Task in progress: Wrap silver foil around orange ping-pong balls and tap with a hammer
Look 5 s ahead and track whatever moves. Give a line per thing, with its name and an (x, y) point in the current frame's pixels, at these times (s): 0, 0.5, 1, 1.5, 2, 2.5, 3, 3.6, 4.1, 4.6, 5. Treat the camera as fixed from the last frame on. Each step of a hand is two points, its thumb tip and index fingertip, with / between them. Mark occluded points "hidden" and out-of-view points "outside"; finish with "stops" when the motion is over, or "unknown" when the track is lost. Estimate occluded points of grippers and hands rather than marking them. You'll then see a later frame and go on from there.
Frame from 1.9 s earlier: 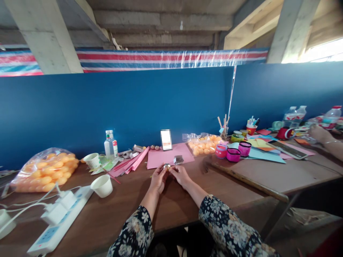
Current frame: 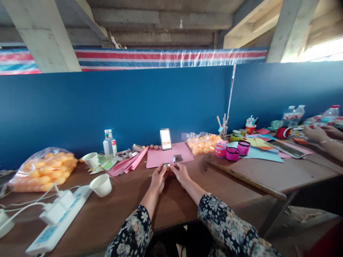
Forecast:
claw hammer with wooden handle: (239, 177) (239, 177) (239, 177) (239, 177) (239, 177) (239, 179) (233, 181) (203, 191) (197, 194) stops
left hand: (167, 167)/(166, 161) (168, 167)/(167, 162) (165, 166)/(168, 165) (165, 166)/(169, 165) (164, 166)/(164, 164) (163, 165)/(164, 162) (170, 169)/(167, 162) (174, 172)/(171, 164) stops
right hand: (170, 166)/(171, 168) (169, 169)/(169, 164) (169, 170)/(168, 164) (168, 171)/(168, 163) (183, 159)/(182, 157) (220, 170)/(220, 164) (216, 170)/(215, 169) (186, 172)/(190, 175) (181, 176)/(185, 178) stops

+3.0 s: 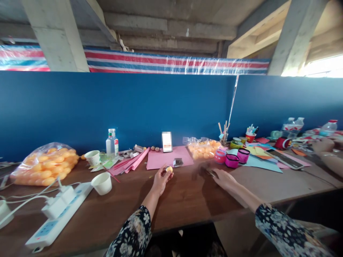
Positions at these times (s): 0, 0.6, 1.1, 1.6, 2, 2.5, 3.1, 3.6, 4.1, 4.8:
claw hammer with wooden handle: (232, 188) (203, 194) (197, 197) stops
right hand: (215, 176)/(214, 174) (186, 176)/(190, 178) (182, 179)/(185, 181) (181, 179)/(184, 180) (181, 180)/(183, 181) (180, 182)/(182, 183) (181, 181)/(183, 181) stops

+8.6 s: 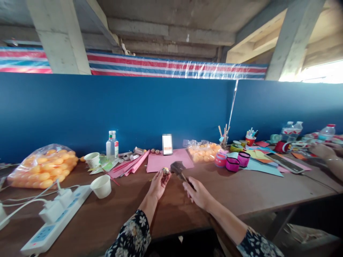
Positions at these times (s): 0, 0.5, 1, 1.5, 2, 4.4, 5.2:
claw hammer with wooden handle: (203, 200) (230, 195) (239, 195) (243, 193) stops
right hand: (185, 184)/(186, 188) (213, 183)/(212, 180) (220, 183)/(219, 180) (213, 174)/(210, 171) unknown

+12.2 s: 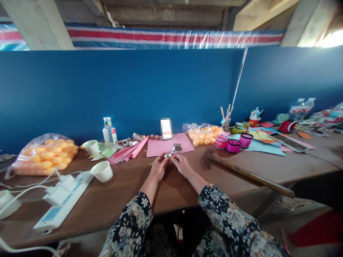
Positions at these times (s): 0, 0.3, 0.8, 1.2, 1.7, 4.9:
right hand: (172, 158)/(171, 160) (172, 158)/(171, 160) (172, 158)/(171, 160) (171, 157)/(172, 160) (171, 158)/(171, 155) (175, 149)/(175, 147)

